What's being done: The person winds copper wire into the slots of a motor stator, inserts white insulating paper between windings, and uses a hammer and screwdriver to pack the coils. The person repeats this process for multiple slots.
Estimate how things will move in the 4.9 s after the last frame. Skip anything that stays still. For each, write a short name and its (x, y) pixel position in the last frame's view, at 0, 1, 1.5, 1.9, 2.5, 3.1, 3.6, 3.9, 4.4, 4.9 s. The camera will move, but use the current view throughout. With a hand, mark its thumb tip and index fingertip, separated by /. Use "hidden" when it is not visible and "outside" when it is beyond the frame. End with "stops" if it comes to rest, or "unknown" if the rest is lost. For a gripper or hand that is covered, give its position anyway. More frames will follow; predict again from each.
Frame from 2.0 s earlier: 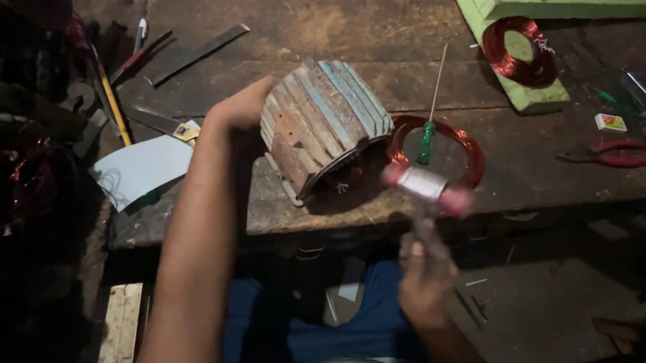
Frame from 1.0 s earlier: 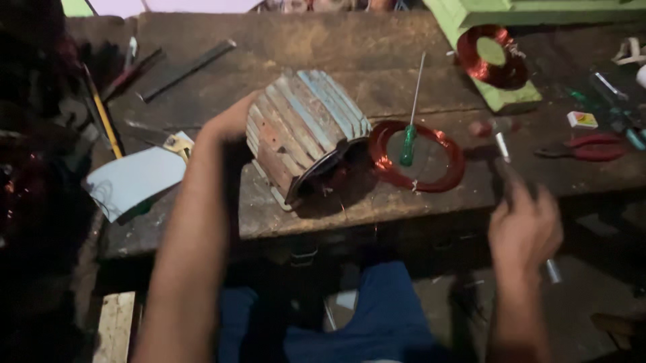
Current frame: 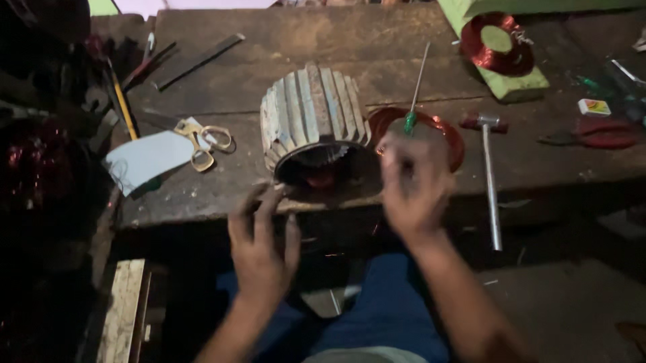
ribbed metal motor stator: (315, 126) (313, 126) (312, 131) (315, 138) (318, 146) (320, 141) (321, 141) (319, 141) (317, 129) (257, 111)
red-faced mallet with steel handle: (490, 171) (490, 171) (499, 173) (399, 263) (381, 245) (360, 230) (374, 237) (361, 249) (446, 246) (536, 180)
left hand: (298, 217)/(279, 180) (312, 199)/(315, 170) (253, 94)/(270, 98) (293, 104)/(304, 103) (303, 119)/(314, 99) (303, 118)/(313, 98) (303, 117)/(312, 99) (300, 110)/(311, 99) (292, 168)/(269, 117) (271, 42)/(251, 27)
right hand: (378, 146)/(380, 132) (345, 192)/(344, 166) (507, 194)/(512, 196) (391, 277)/(396, 259) (379, 260)/(374, 251) (368, 252)/(366, 241) (364, 245)/(360, 225) (379, 256)/(354, 233) (445, 266)/(444, 247) (524, 172)/(537, 165)

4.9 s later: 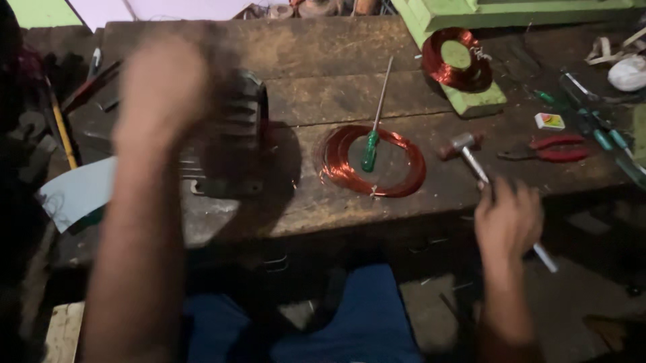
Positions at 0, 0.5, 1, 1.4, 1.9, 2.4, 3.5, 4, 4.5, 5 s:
ribbed metal motor stator: (214, 131) (260, 160) (251, 165) stops
long green-handled screwdriver: (376, 124) (381, 127) (434, 114) (439, 119) stops
tied copper wire coil: (371, 160) (371, 160) (371, 160) (370, 160) (381, 164) (380, 162) (397, 157) (404, 285) (437, 315) (399, 308)
left hand: (221, 64)/(200, 48) (287, 161)/(288, 121) (354, 251)/(347, 222) (361, 228)/(368, 197) (369, 221)/(375, 191) (376, 199)/(382, 183) (373, 197)/(399, 176) (348, 266)/(373, 262) (359, 312)/(360, 278) (349, 319)/(366, 301)
right hand: (484, 186)/(496, 179) (368, 167)/(382, 151) (427, 162)/(434, 153) (381, 197)/(381, 177) (400, 206)/(400, 188) (399, 203)/(401, 190) (426, 168)/(420, 165) (457, 319)/(445, 297) (518, 346)/(498, 323) (480, 321)/(444, 287)

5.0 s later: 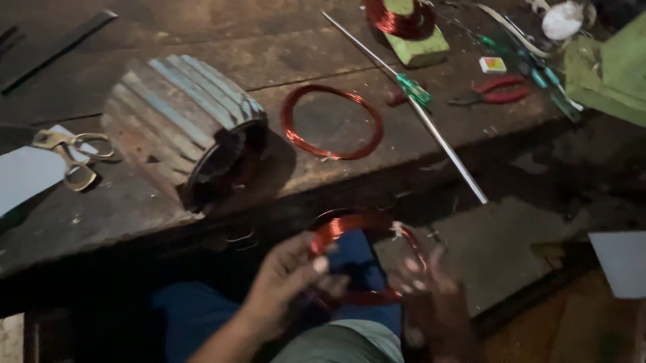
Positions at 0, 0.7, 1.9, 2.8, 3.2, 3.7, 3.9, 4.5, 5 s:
tied copper wire coil: (365, 258) (347, 269) (362, 272) (303, 291) (300, 276) (308, 274) (316, 272) (311, 276) (312, 268)
left hand: (317, 276)/(333, 257) (319, 235)/(331, 230) (323, 270)/(337, 270) (265, 293)/(282, 294) (275, 304)/(297, 267) (293, 272)/(307, 226) (305, 265)/(315, 224) (279, 255)/(299, 219) (277, 250)/(297, 252)
right hand: (440, 257)/(407, 234) (394, 250)/(374, 240) (398, 261)/(386, 254) (292, 257)/(277, 246) (317, 243)/(292, 233) (327, 277)/(333, 233) (306, 312)/(326, 232) (323, 323)/(315, 277) (338, 314)/(331, 290)

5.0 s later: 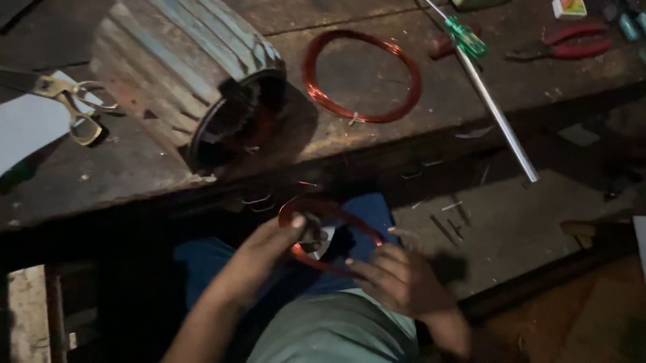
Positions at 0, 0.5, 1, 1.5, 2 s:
tied copper wire coil: (331, 237) (321, 236) (319, 250) (323, 264) (306, 225)
left hand: (295, 218)/(316, 220) (255, 211)/(272, 234) (252, 223)/(266, 254) (279, 243)/(294, 266) (289, 224)/(298, 219)
right hand: (356, 285)/(350, 261) (370, 278)/(365, 261) (403, 214)/(395, 208) (321, 317)/(318, 220) (290, 254)/(312, 204)

